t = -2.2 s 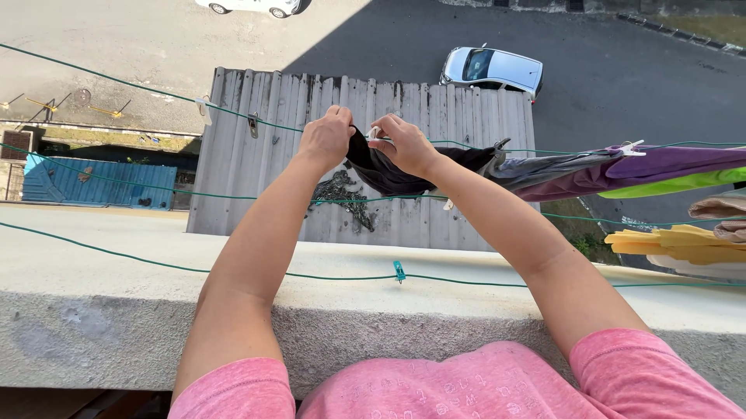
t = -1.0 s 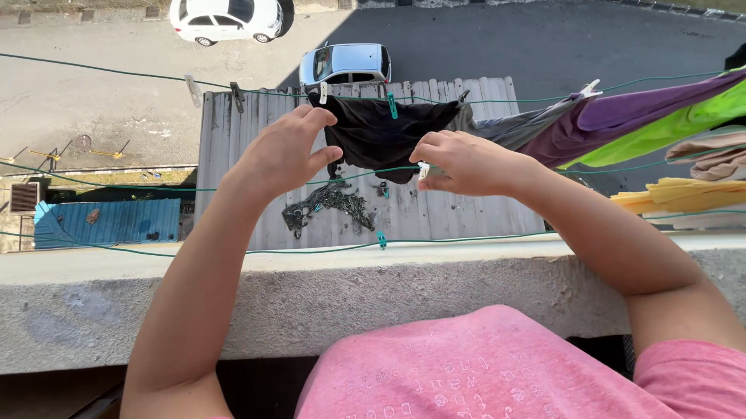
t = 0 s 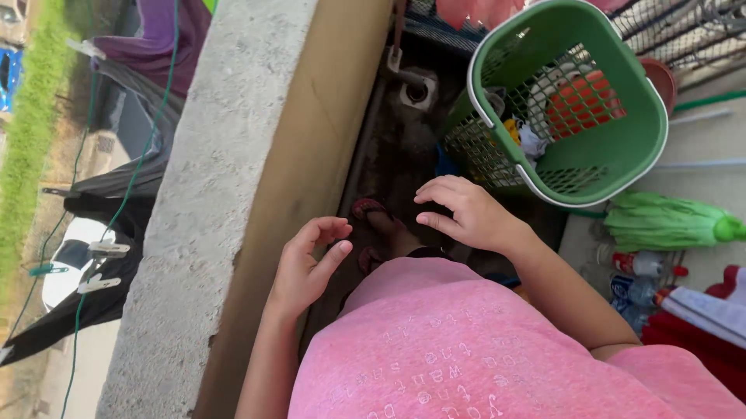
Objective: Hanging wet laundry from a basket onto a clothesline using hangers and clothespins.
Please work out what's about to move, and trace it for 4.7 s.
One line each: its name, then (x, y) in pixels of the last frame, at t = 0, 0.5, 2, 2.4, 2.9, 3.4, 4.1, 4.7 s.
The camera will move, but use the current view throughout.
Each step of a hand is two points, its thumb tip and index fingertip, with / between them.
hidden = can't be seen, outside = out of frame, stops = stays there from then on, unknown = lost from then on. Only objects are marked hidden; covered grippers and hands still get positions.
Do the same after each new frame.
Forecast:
yellow shirt: (511, 130) (511, 130) (531, 128) (643, 68) (618, 104) (380, 367) outside outside
left hand: (346, 243)/(343, 222) (448, 225)/(446, 208) (508, 124)/(500, 114) (551, 87)/(532, 75) (483, 129)/(465, 123) outside outside outside
right hand: (420, 222)/(420, 204) (522, 239)/(527, 227) (541, 144)/(541, 138) (678, 97)/(675, 85) (733, 81)/(700, 37) (427, 286)/(394, 261) (298, 313)/(273, 328) outside

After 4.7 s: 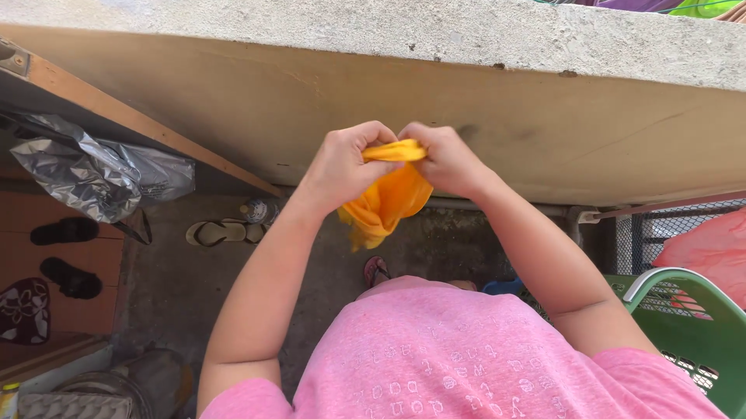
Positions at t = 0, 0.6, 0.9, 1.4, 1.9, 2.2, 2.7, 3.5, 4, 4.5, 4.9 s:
yellow shirt: (385, 192) (375, 165) (387, 166) (370, 168) (387, 160) (392, 165) (390, 206) (322, 72) outside outside outside
left hand: (385, 156)/(390, 146) (280, 184)/(281, 180) (270, 178)/(261, 170) (212, 176)/(223, 174) (224, 156)/(235, 150) (237, 164)/(219, 154) (392, 193)/(382, 151) outside outside outside outside
right hand: (407, 163)/(400, 143) (457, 103)/(445, 95) (522, 101)/(512, 92) (517, 136)/(502, 126) (539, 123)/(534, 120) (576, 131)/(569, 125) (433, 167)/(431, 157) (379, 105)/(368, 77) outside outside outside

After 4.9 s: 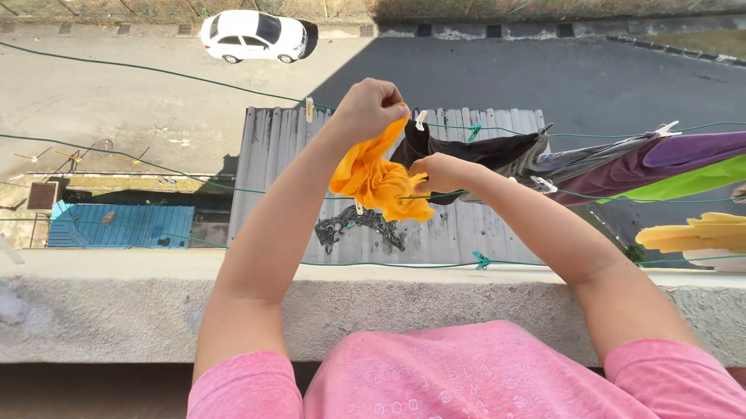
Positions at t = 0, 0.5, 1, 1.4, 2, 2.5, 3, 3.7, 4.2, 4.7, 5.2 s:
yellow shirt: (375, 177) (397, 172) (401, 167) (400, 176) (400, 172) (359, 162) (319, 155) (347, 152) (331, 167) (343, 151) (347, 148)
white clothespin: (309, 109) (309, 109) (309, 109) (309, 109) (309, 109) (309, 109) (310, 107) (311, 104) (290, 110) (294, 94) (294, 94)
dark grey clothespin: hidden (348, 99) (348, 99) (348, 99) (348, 99) (348, 99) hidden hidden hidden (353, 129) (351, 109)
left hand: (406, 105)/(398, 105) (417, 140)/(414, 139) (412, 130)/(412, 129) (414, 132)/(409, 129) (414, 131)/(408, 129) (317, 134)/(317, 130) (286, 116)/(283, 114) (293, 104)/(288, 103) (288, 109)/(279, 97) (283, 97)/(281, 90) (281, 92)/(281, 87)
right hand: (415, 181)/(414, 167) (424, 136)/(423, 103) (423, 133)/(427, 122) (427, 126)/(434, 122) (422, 139)/(426, 126) (374, 134)/(368, 116) (315, 123)/(306, 91) (318, 112)/(326, 102) (290, 122)/(298, 104) (350, 116)/(366, 139) (349, 112)/(357, 109)

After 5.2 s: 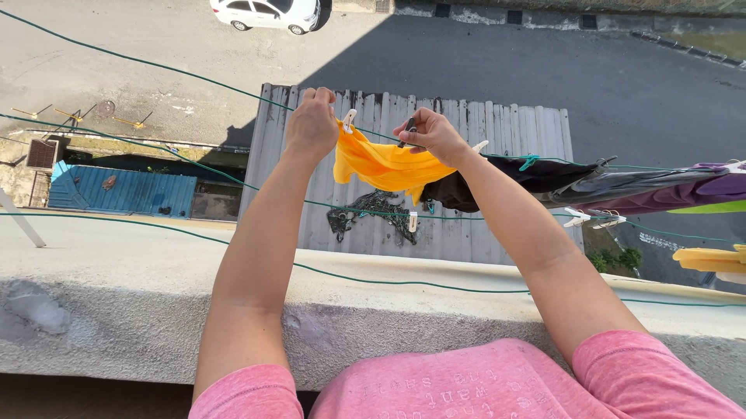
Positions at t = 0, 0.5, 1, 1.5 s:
dark grey clothespin: (407, 134) (455, 185) (726, 409) outside
left hand: (330, 107)/(330, 101) (343, 96)/(340, 84) (584, 264)/(579, 235) outside
right hand: (400, 133)/(407, 129) (443, 203)/(453, 179) outside/(728, 383) outside

